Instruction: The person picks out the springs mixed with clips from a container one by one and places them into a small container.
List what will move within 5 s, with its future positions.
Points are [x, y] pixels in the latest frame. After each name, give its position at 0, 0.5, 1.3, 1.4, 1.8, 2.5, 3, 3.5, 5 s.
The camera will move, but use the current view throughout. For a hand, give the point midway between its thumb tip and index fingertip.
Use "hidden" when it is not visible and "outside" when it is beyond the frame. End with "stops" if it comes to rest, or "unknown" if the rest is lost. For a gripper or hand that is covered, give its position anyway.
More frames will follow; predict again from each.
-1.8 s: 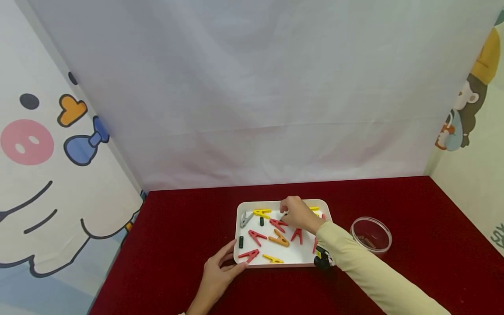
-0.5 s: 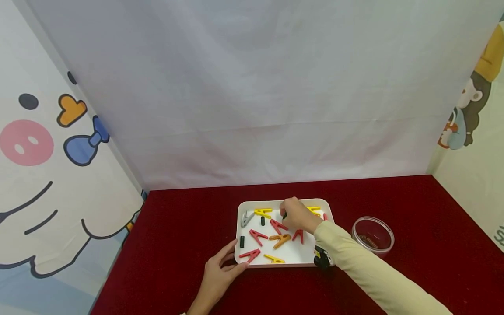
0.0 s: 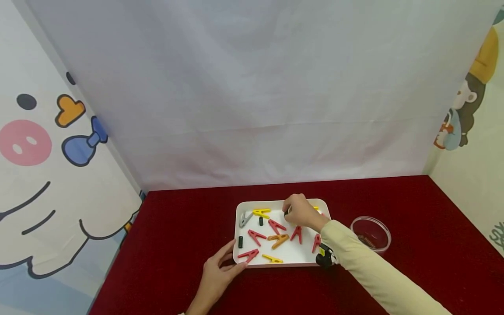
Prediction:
dark green spring: [287, 212] [291, 211] [294, 213] [295, 213] [298, 215] [301, 217] [303, 220] [306, 220] [325, 223]
right hand: [280, 211] [284, 209] [288, 211] [289, 212] [291, 213] [295, 216] [296, 217] [299, 218] [318, 222]

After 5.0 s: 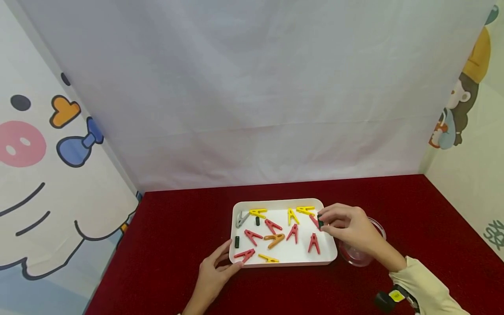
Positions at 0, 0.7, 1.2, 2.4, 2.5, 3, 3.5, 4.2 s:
dark green spring: [320, 222] [333, 222] [343, 225] [362, 230] [363, 229] [367, 231] [367, 231] hidden
right hand: [314, 221] [326, 221] [336, 223] [353, 227] stops

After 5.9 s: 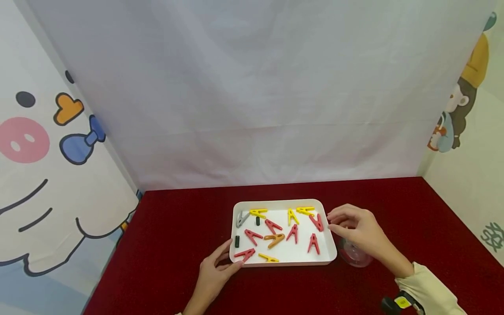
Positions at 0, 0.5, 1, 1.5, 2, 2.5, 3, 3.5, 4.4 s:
right hand: [320, 218] [310, 218] [302, 216] [295, 215] [288, 214] [280, 213] [273, 213] [266, 212] [252, 213]

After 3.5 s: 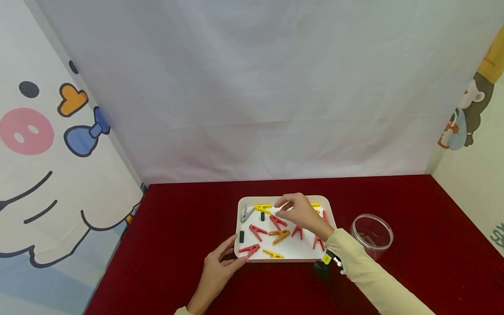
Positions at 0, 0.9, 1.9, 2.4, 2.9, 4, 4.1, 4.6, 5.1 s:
dark green spring: [262, 216] [262, 216] [264, 216] [267, 214] [271, 213] [284, 216] [285, 216] [290, 216] [294, 217]
right hand: [271, 208] [257, 209] [259, 211] [264, 210] [269, 210] [282, 213] [283, 213] [289, 213] [293, 214]

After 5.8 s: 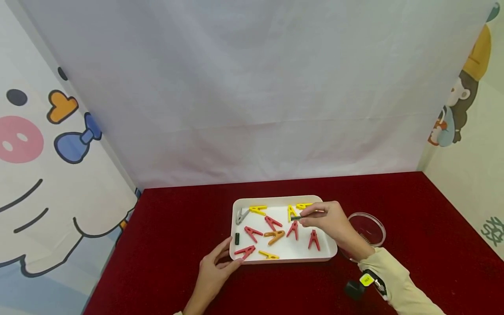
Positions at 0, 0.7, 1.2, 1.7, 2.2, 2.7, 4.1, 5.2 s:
dark green spring: [296, 218] [305, 216] [315, 215] [325, 214] [334, 214] [347, 215] [358, 227] hidden
right hand: [295, 215] [303, 213] [312, 212] [322, 211] [332, 210] [343, 211] [351, 221] [336, 216]

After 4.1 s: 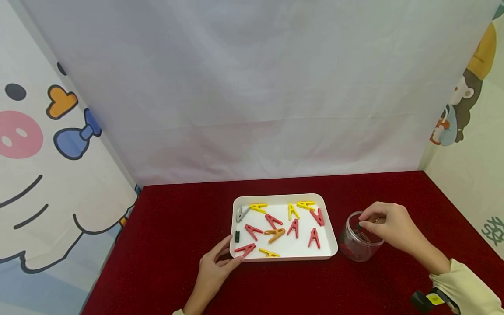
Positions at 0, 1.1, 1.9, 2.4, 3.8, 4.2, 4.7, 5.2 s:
right hand: [352, 220] [337, 215] [316, 213] [305, 215] [276, 219] [269, 221] [265, 220] [260, 222]

